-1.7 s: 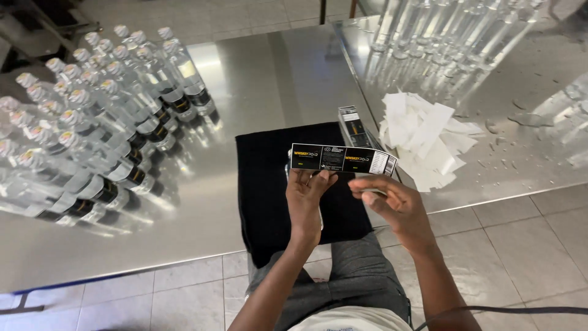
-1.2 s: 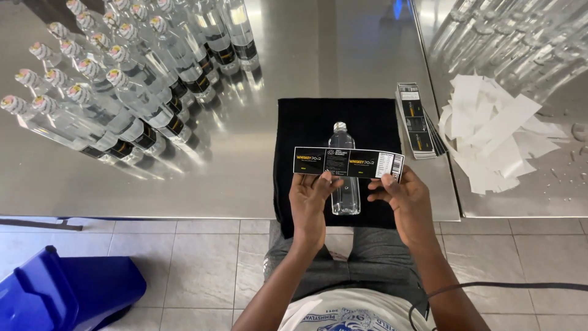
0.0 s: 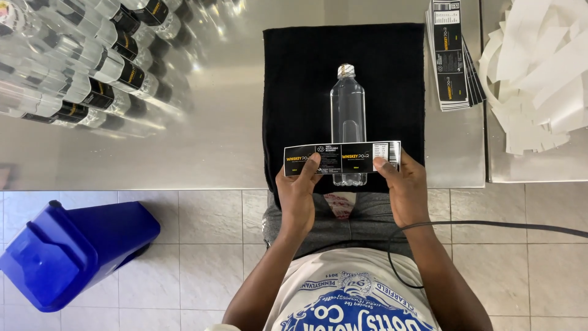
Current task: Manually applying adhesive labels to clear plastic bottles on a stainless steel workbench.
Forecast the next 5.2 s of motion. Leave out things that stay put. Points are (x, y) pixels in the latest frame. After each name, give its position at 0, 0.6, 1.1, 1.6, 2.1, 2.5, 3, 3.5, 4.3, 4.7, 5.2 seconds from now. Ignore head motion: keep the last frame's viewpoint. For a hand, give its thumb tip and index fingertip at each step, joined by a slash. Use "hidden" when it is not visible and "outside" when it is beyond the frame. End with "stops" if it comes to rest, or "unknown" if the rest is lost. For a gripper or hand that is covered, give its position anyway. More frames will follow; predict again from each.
clear plastic bottle: (348, 127) (348, 127) (348, 127) (351, 124) (314, 155) (308, 164) (310, 178) (365, 153) (414, 192) (392, 253) (357, 258)
black and gold label: (342, 157) (342, 159) (345, 157) (345, 150) (343, 189) (348, 170) (352, 182) (349, 192) (358, 156) (356, 184) (338, 198)
left hand: (318, 157)/(317, 156) (319, 159)/(316, 159) (326, 156)/(321, 161) (331, 153)/(329, 154) (283, 163)/(265, 113) (289, 142)/(273, 127) (297, 158)/(274, 141) (408, 181)/(369, 100) (367, 182)/(361, 168) (367, 200)/(350, 171) (363, 184)/(338, 189)
right hand: (375, 160)/(375, 149) (375, 161)/(376, 152) (370, 161)/(372, 156) (363, 165)/(392, 132) (364, 209)/(383, 143) (332, 195)/(344, 168) (343, 197)/(348, 153) (343, 180)/(367, 119) (400, 212)/(445, 173) (361, 271)/(405, 247) (329, 266)/(381, 256)

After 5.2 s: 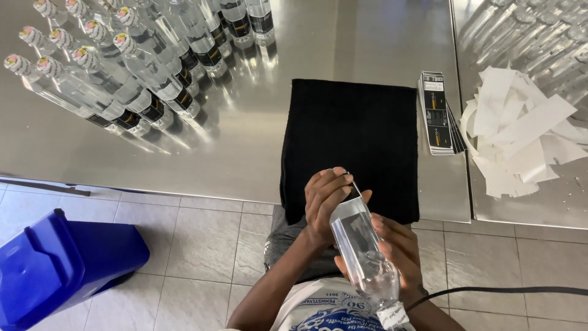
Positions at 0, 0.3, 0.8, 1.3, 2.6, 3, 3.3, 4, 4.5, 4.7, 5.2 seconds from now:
clear plastic bottle: (363, 248) (355, 250) (344, 250) (289, 142) (226, 37) (220, 32) stops
black and gold label: (347, 204) (342, 209) (329, 208) (285, 156) (236, 54) (231, 56) stops
clear plastic bottle: hidden hidden hidden hidden outside outside outside (415, 139) (402, 135) (381, 146) (363, 159)
left hand: (369, 193)/(350, 191) (370, 207)/(346, 197) (341, 199)/(331, 187) (306, 152)/(276, 125) (239, 84)/(238, 86) (210, 115)/(210, 118) (219, 135)/(218, 140) (341, 195)/(341, 191) (327, 199)/(328, 194) (326, 201)/(328, 196) (331, 199)/(333, 191)
right hand: (336, 262)/(384, 243) (344, 280)/(365, 253) (345, 269)/(354, 240) (297, 188)/(322, 122) outside outside outside (401, 155)/(423, 128) (386, 154)/(415, 123) (365, 147)/(401, 105) (389, 145)/(398, 127)

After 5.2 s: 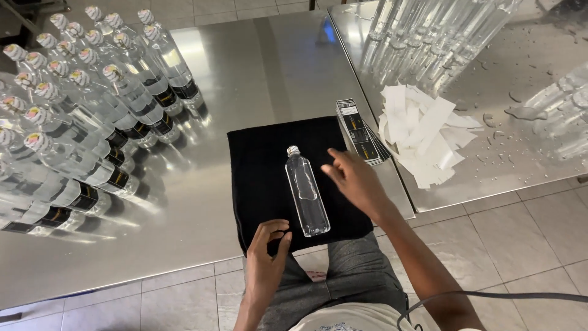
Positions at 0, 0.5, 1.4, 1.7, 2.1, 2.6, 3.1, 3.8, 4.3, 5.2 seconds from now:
black and gold label: (355, 131) (357, 133) (332, 198) (336, 207) (338, 211) (345, 217) (341, 222) (349, 229) (401, 216) (397, 199)
left hand: (289, 235)/(289, 227) (300, 231)/(308, 238) (317, 204)/(317, 199) (321, 210)/(326, 207) (326, 214)/(330, 207) (322, 212)/(322, 203) (339, 221)/(338, 206) (341, 223)/(343, 216) (351, 141)/(356, 144) (378, 190)/(382, 189)
right hand: (327, 170)/(331, 152) (378, 164)/(372, 156) (349, 205)/(353, 191) (330, 215)/(335, 193) (336, 219)/(337, 198) (340, 221)/(342, 197) (344, 220)/(345, 215) (347, 227)/(344, 225) (402, 210)/(404, 203) (397, 188)/(403, 180)

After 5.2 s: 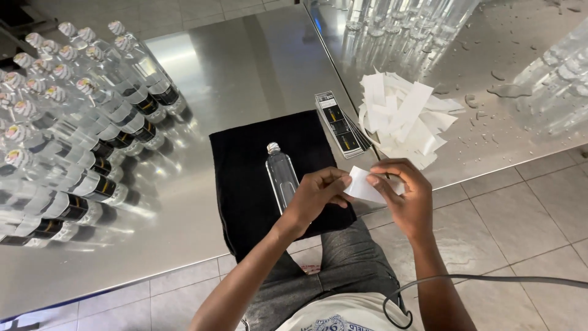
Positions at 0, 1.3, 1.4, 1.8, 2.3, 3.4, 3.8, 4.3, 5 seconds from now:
black and gold label: (367, 186) (357, 203) (355, 203) (340, 198) (335, 201) (288, 202) (285, 196) (329, 216) (328, 224)
white label backing paper: hidden (369, 199) (377, 193) (380, 183) (378, 193) (414, 149) (432, 125) stops
left hand: (350, 179)/(356, 178) (344, 203)/(352, 205) (336, 207)/(344, 209) (303, 203)/(319, 198) (307, 202)/(326, 194) (259, 201)/(270, 191) (276, 207)/(290, 191) (329, 252)/(334, 246) (301, 237)/(300, 216)
right hand: (369, 176)/(375, 167) (386, 197)/(379, 199) (395, 193)/(388, 195) (398, 184)/(388, 176) (368, 202)/(350, 187) (443, 149)/(424, 145) (373, 169)/(344, 184) (359, 206)/(316, 191) (328, 207)/(307, 187)

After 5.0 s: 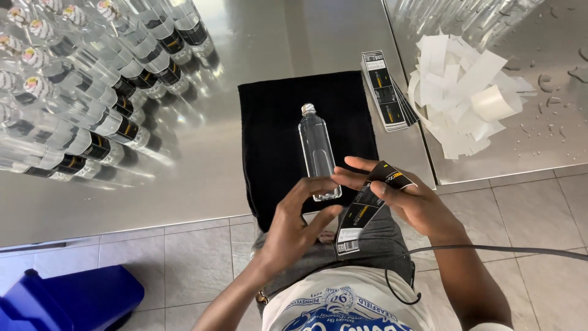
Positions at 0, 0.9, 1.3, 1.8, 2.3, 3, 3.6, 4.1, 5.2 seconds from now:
clear plastic bottle: (318, 154) (318, 154) (318, 154) (318, 154) (318, 154) (318, 154) (318, 154) (318, 154) (295, 153)
black and gold label: (367, 202) (310, 170) (305, 175) (326, 184) (317, 174) (318, 174) (318, 175) (321, 176) (316, 183)
left hand: (339, 213)/(337, 189) (299, 178)/(301, 168) (295, 191)/(288, 173) (305, 184)/(307, 196) (301, 165)/(300, 184) (301, 167)/(300, 184) (301, 169)/(301, 181) (306, 173)/(305, 177) (239, 202)/(274, 176)
right hand: (373, 186)/(348, 158) (355, 206)/(349, 182) (330, 193)/(328, 175) (351, 177)/(351, 182) (337, 166)/(340, 169) (338, 169)/(339, 167) (343, 171)/(343, 165) (339, 171)/(340, 169) (336, 199)/(340, 152)

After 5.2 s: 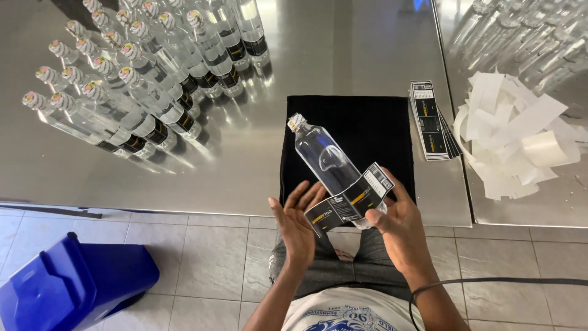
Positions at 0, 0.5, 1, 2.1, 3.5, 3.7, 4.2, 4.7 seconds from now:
clear plastic bottle: (333, 167) (311, 185) (318, 203) (393, 164) (385, 255) (376, 256) (364, 260) (347, 208)
black and gold label: (349, 200) (343, 197) (355, 214) (361, 187) (356, 215) (353, 219) (346, 223) (318, 209)
left hand: (272, 204)/(308, 186) (303, 174)/(292, 159) (327, 201)/(306, 179) (399, 195)/(373, 152) (364, 225)/(351, 201) (353, 220)/(352, 205) (354, 217)/(348, 206) (336, 211)/(317, 187)
right hand: (368, 217)/(376, 174) (367, 214)/(392, 181) (346, 234)/(354, 182) (376, 175)/(401, 144) (362, 271)/(392, 243) (384, 261)/(378, 238) (365, 289)/(362, 264) (330, 232)/(345, 176)

